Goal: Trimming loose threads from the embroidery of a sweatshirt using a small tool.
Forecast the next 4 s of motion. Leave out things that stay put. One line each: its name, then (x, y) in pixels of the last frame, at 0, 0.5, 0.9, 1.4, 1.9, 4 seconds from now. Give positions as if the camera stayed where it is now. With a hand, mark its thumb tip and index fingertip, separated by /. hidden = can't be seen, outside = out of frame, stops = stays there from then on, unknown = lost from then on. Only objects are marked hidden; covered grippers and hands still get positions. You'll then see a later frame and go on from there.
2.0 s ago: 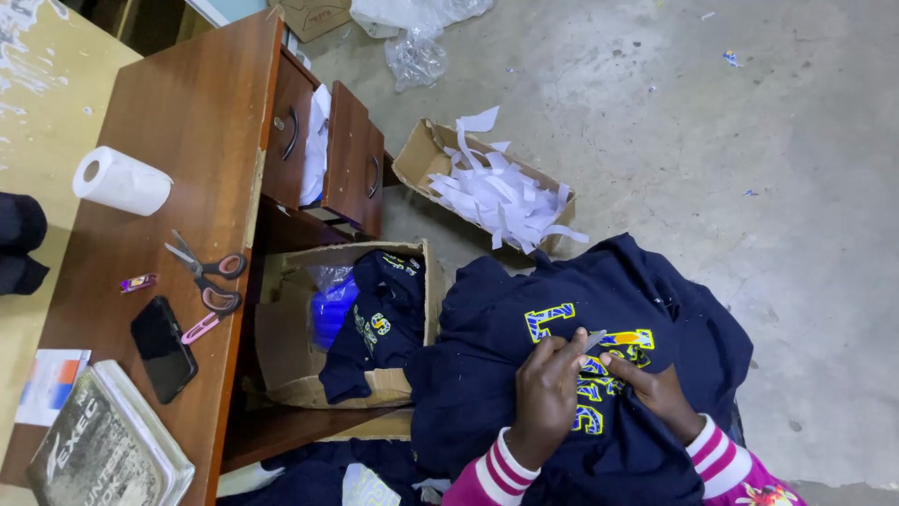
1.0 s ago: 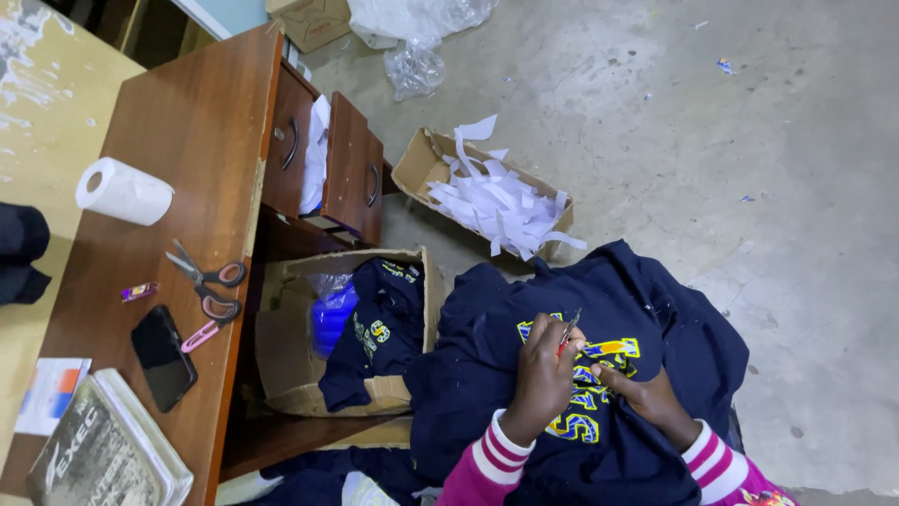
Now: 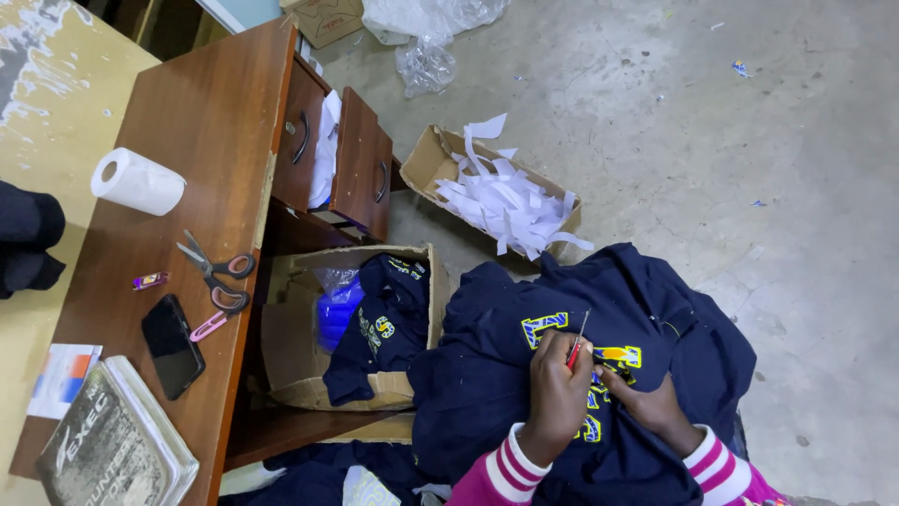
small red thread snips: (577, 342) (585, 346) (592, 348) (581, 387) (527, 353) hidden
left hand: (587, 348)/(586, 351) (589, 361)/(577, 321) (581, 365)/(591, 337) (611, 400)/(594, 350) (535, 346)/(545, 333) (535, 303)/(537, 266)
right hand: (600, 375)/(598, 364) (608, 370)/(606, 359) (606, 372)/(603, 358) (638, 392)/(622, 391) (646, 391)/(631, 397) (665, 339)/(643, 343)

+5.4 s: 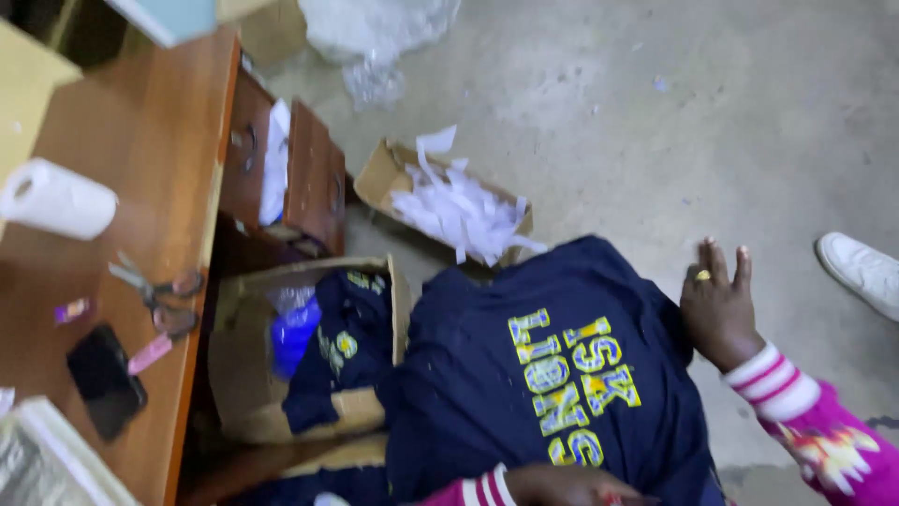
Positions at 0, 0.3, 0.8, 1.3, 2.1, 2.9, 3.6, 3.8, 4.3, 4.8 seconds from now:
small red thread snips: hidden (616, 498) (600, 465) (584, 430) (601, 396) (587, 391) (578, 372) stops
left hand: outside outside (580, 403)/(598, 384) (589, 425)/(610, 416) (598, 418)/(596, 377) (587, 410)/(579, 370) (569, 390)/(574, 357) stops
right hand: (658, 297)/(665, 266) (618, 322)/(609, 289) (662, 357)/(662, 364) (577, 387)/(569, 380) (643, 404)/(629, 388) (644, 401)/(632, 385) (646, 408)/(639, 402) (646, 403)/(621, 375) stops

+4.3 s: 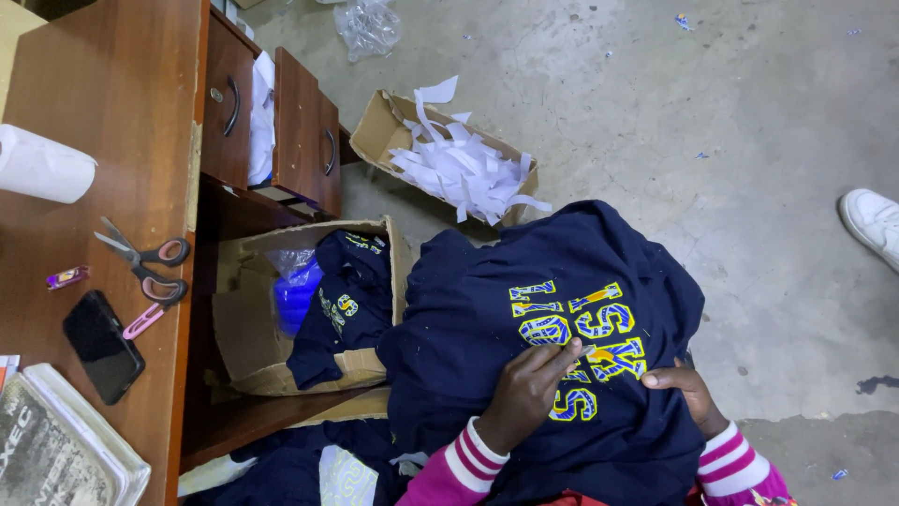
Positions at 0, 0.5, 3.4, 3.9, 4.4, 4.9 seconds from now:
small red thread snips: (582, 353) (583, 355) hidden (468, 456) (457, 368) (582, 483)
navy embroidered ISK LIONS sweatshirt: (555, 333) (554, 333) hidden (562, 292) stops
navy embroidered ISK LIONS sweatshirt: (336, 313) (336, 313) (296, 275) (467, 342) (516, 375) (523, 394)
left hand: (568, 366)/(580, 340) (573, 367)/(582, 338) (341, 290)/(344, 281) (464, 459)/(471, 467) (484, 377)/(477, 351) (573, 491)/(603, 482)

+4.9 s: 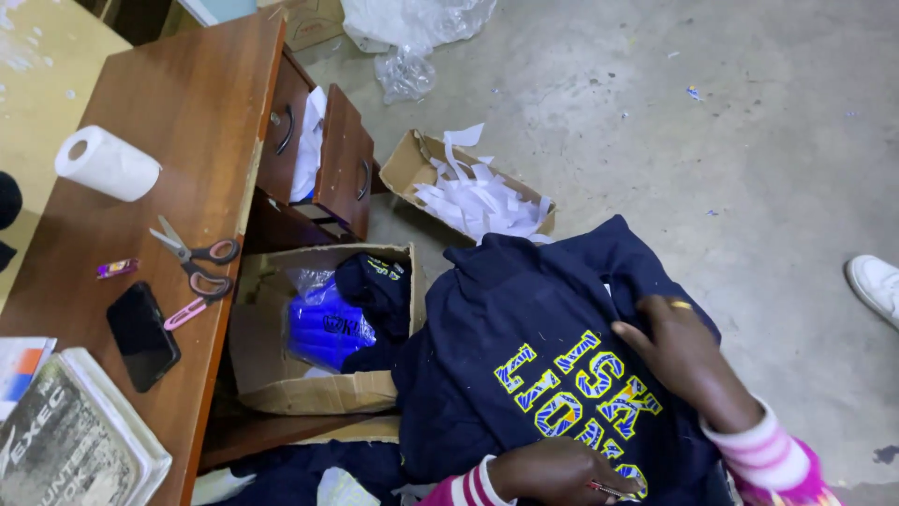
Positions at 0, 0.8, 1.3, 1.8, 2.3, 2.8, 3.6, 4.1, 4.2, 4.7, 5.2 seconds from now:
small red thread snips: (612, 491) (519, 402) (597, 420) (600, 416) (593, 416) (603, 424) (607, 415) (604, 414) (603, 416) (612, 415) (612, 418)
navy embroidered ISK LIONS sweatshirt: (573, 387) (569, 357) (576, 369) stops
left hand: (603, 497)/(633, 491) (548, 406)/(539, 365) (601, 435)/(597, 402) (608, 434)/(602, 401) (603, 430)/(600, 404) (607, 437)/(599, 405) (602, 432)/(599, 408) (598, 429)/(596, 407) (597, 428)/(597, 407) (603, 431)/(607, 409) (608, 431)/(603, 408)
right hand: (618, 333)/(646, 319) (624, 379)/(633, 388) (634, 402)/(643, 452) (635, 402)/(626, 379) (634, 400)/(617, 393) (634, 400)/(627, 429) (637, 401)/(628, 375) (636, 404)/(627, 380) (635, 404)/(628, 378) (640, 404)/(637, 372) (641, 414)/(642, 379)

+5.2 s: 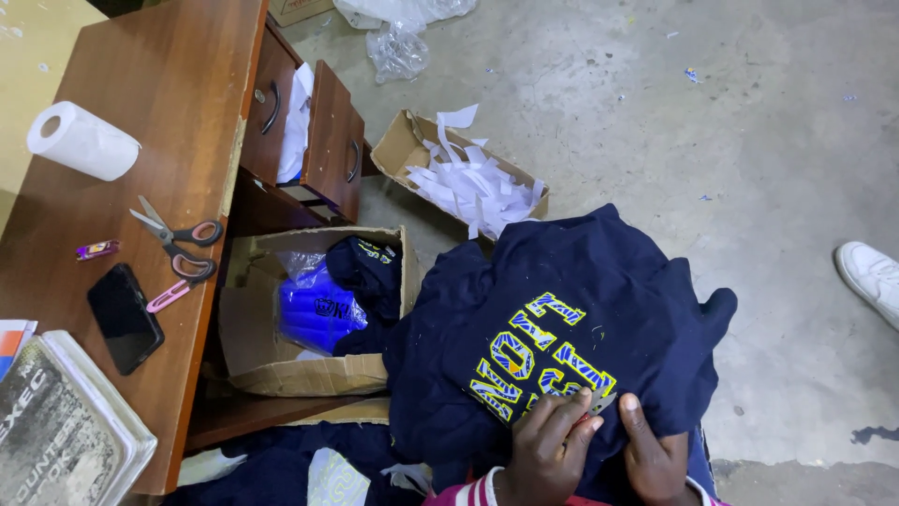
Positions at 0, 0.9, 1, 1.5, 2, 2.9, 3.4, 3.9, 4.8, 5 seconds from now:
small red thread snips: (597, 406) (545, 378) (557, 389) (570, 384) (575, 390) (577, 412) (587, 406) stops
left hand: (594, 419)/(588, 396) (557, 395)/(551, 368) (562, 400)/(558, 375) (570, 398)/(565, 378) (572, 400)/(574, 380) (579, 426)/(576, 401) (591, 424)/(584, 398) (579, 420)/(579, 399) stops
right hand: (627, 401)/(628, 367) (632, 387)/(623, 365) (619, 381)/(595, 365) (615, 384)/(607, 363) (613, 389)/(606, 372) stops

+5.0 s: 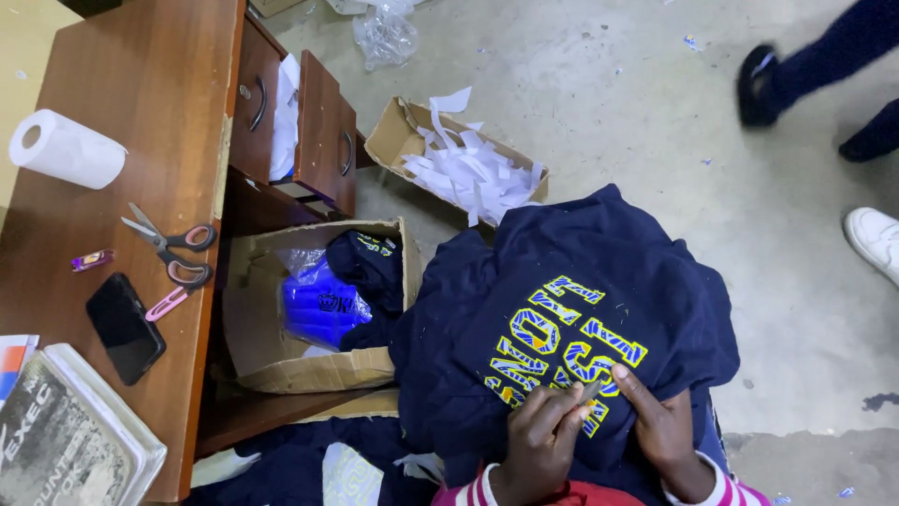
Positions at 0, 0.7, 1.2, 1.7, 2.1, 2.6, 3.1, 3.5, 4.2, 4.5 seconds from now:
small red thread snips: (587, 394) (592, 396) (485, 330) (464, 373) (529, 383) (566, 388) (568, 386) (564, 384) (576, 397) (589, 404)
navy embroidered ISK LIONS sweatshirt: (573, 340) (575, 344) (593, 340) (591, 355) (587, 354) (591, 362) (591, 358) stops
left hand: (584, 409)/(585, 390) (589, 412)/(587, 390) (505, 337)/(485, 353) (484, 368)/(483, 378) (540, 404)/(529, 345) (557, 400)/(568, 372) (557, 397)/(568, 374) (556, 392)/(568, 373) (567, 405)/(578, 377) (574, 412)/(588, 388)
right hand: (619, 372)/(613, 356) (627, 373)/(614, 359) (667, 338)/(676, 326) (644, 388)/(626, 353) (631, 389)/(612, 378) (638, 393)/(617, 387) (640, 389)/(616, 381) (641, 390)/(620, 385) (624, 380)/(612, 360) (625, 380)/(612, 362)

